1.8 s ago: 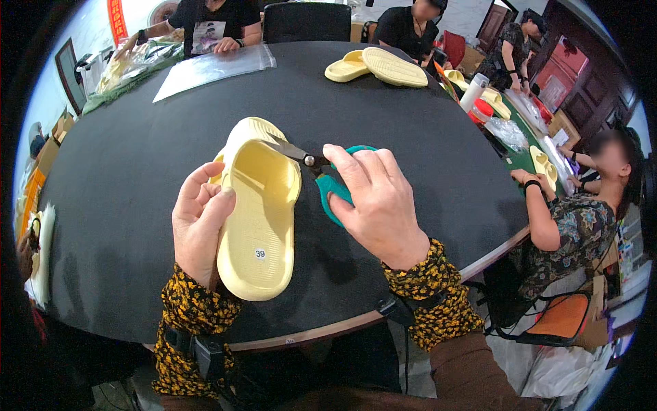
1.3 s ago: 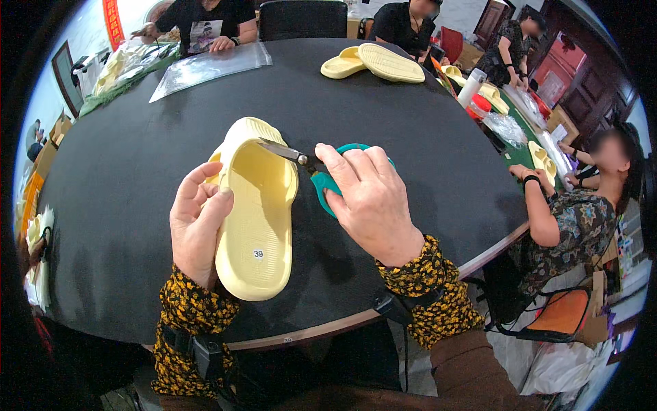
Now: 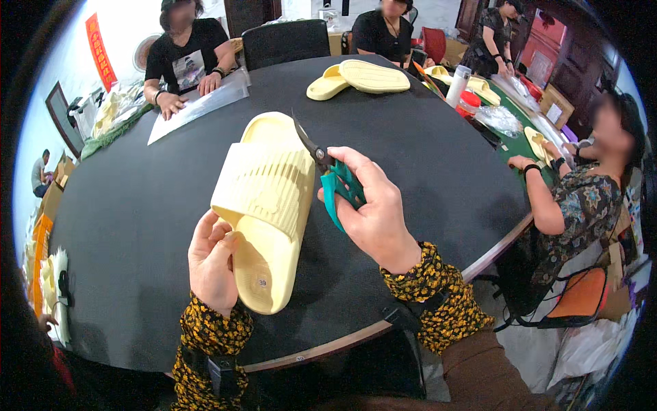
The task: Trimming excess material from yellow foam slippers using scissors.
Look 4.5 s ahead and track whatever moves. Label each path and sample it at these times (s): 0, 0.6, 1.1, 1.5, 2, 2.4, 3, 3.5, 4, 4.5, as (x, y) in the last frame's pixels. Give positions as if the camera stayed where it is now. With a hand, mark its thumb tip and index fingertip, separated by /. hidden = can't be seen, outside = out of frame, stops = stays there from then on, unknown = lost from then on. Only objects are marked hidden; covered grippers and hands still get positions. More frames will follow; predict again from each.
yellow foam slipper with size 39 sticker: (269, 211) (251, 214) (219, 218) (215, 216) (254, 218) (277, 226) (286, 252) stops
yellow foam slipper: (211, 205) (211, 205) (211, 205) (211, 205) (211, 205) (211, 205) (211, 205) (211, 205) (235, 217) (230, 215)
teal-handled scissors: (330, 166) (323, 173) (310, 184) (316, 179) (323, 170) (321, 170) (314, 180) (327, 180) (313, 177) (314, 186)
left hand: (230, 236)/(224, 206) (224, 236)/(221, 206) (191, 220)/(235, 212) (196, 222)/(231, 211) (223, 235)/(221, 209) (235, 242)/(234, 213) (207, 242)/(206, 215) outside/(120, 393) (221, 205)/(204, 179) (205, 205)/(204, 193)
right hand: (334, 189)/(333, 152) (318, 199)/(324, 159) (309, 211)/(313, 172) (310, 206)/(316, 167) (312, 199)/(319, 164) (318, 185)/(326, 157) (311, 194)/(318, 168) (318, 197)/(323, 171) (313, 194)/(317, 169) (309, 202)/(314, 180)

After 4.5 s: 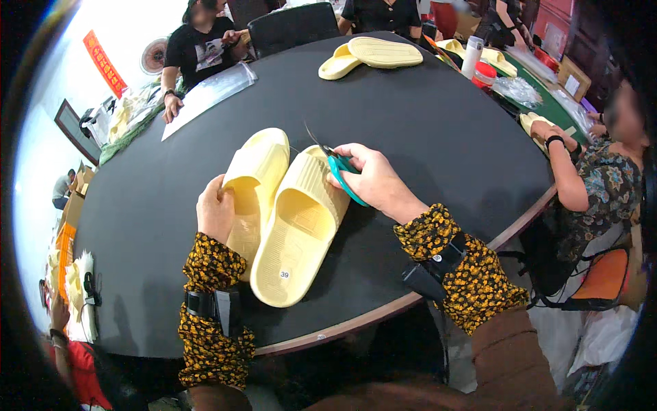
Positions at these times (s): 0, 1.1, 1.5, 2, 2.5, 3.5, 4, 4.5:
yellow foam slipper with size 39 sticker: (302, 224) (302, 224) (302, 224) (302, 224) (302, 224) (270, 181) (251, 177) (239, 187)
yellow foam slipper: (253, 195) (256, 177) (255, 176) (249, 185) (258, 195) (222, 141) (200, 138) (212, 142)
teal-handled scissors: (334, 159) (319, 164) (317, 166) (334, 149) (328, 150) (329, 156) (320, 189) (335, 191)
left hand: (228, 187)/(226, 177) (225, 187)/(219, 154) (218, 188)/(216, 153) (214, 188)/(218, 160) (233, 190)/(230, 185) (222, 182)/(220, 170) (210, 182)/(202, 164) (221, 176)/(219, 163)
right hand: (330, 175)/(333, 154) (329, 181)/(325, 149) (326, 182)/(321, 153) (330, 165)/(336, 136) (326, 163)/(333, 139) (330, 181)/(330, 146) (328, 211)/(322, 181) (332, 209)/(326, 179)

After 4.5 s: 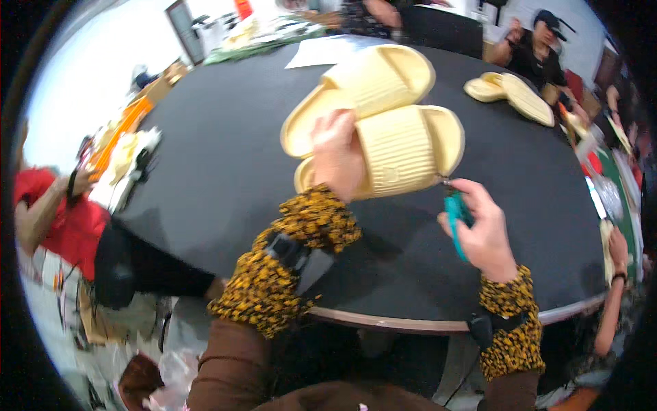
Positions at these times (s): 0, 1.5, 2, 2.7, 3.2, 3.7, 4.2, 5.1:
yellow foam slipper with size 39 sticker: (388, 151) (417, 192) (423, 226) (452, 253) stops
yellow foam slipper: (354, 95) (378, 133) (391, 159) (396, 196) stops
teal-handled scissors: (453, 200) (478, 170) (478, 186) (508, 206) (503, 210) (504, 223) (513, 231) (511, 228)
flat clear plastic bag: hidden (478, 141) (478, 141) (426, 136) (420, 111) (384, 113) (364, 113) (191, 139)
flat clear plastic bag: (326, 50) (326, 50) (326, 50) (326, 50) (326, 50) (326, 50) (370, 67) (190, 128)
left hand: (352, 130)/(357, 117) (375, 160)/(375, 156) (399, 190)/(396, 187) (358, 141)/(337, 127) (358, 95)/(353, 97) (329, 93)/(318, 85) (314, 92)/(298, 86) (160, 162)/(150, 162)
right hand: (442, 215)/(450, 185) (472, 179)/(486, 161) (473, 194)/(485, 178) (499, 213)/(502, 198) (499, 220)/(503, 204) (496, 232)/(505, 214) (506, 241)/(512, 223) (505, 237)/(510, 220)

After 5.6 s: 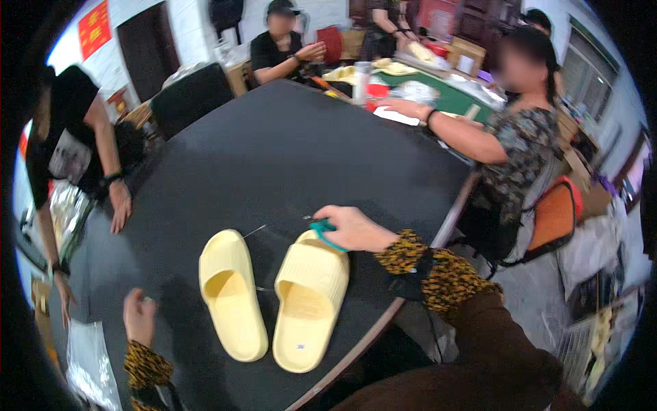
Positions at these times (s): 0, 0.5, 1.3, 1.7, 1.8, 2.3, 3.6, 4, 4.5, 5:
yellow foam slipper: (232, 293) (243, 290) (297, 269) stops
teal-handled scissors: (320, 225) (302, 225) (373, 172) (373, 194) (359, 199) (332, 192) (340, 174) stops
left hand: (145, 305)/(135, 292) (218, 291)/(215, 266) (252, 334)/(243, 307) (248, 386)/(246, 378) (250, 385)/(248, 378) (253, 395)/(251, 389) (246, 366)/(240, 356) (418, 386)/(424, 364) (422, 394)/(431, 372) (415, 325)/(400, 333)
right hand: (319, 234)/(314, 218) (305, 232)/(304, 217) (377, 183)/(376, 167) (389, 207)/(379, 189) (378, 211)/(367, 192) (340, 205)/(330, 184) (341, 189)/(337, 169) stops

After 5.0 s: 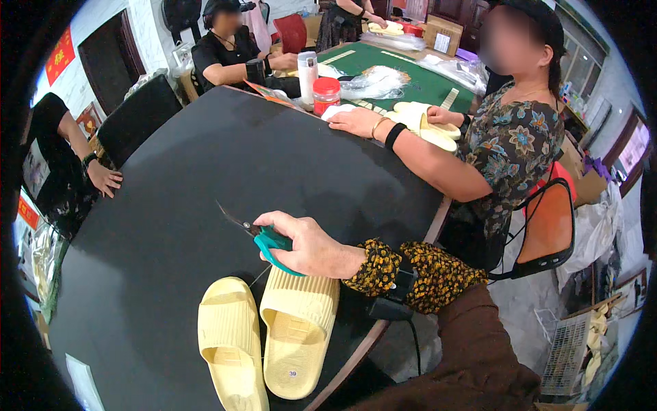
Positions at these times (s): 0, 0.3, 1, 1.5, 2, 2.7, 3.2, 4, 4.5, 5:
yellow foam slipper: (231, 344) (231, 344) (231, 344) (231, 344) (242, 315) (238, 341) stops
teal-handled scissors: (260, 234) (265, 224) (269, 220) (270, 218) (275, 219) (296, 218) (295, 158) hidden hidden (291, 203)
left hand: outside outside (253, 402)/(264, 394) (227, 345)/(225, 338) (272, 358)/(264, 326) (285, 359)/(274, 332) outside outside stops
right hand: (265, 251)/(259, 224) (268, 240)/(262, 216) (272, 235)/(268, 215) (272, 235)/(269, 212) (280, 235)/(271, 214) (297, 224)/(287, 203) (297, 166)/(293, 151) (315, 135)/(309, 122) (320, 121)/(312, 110) (325, 193)/(301, 204)

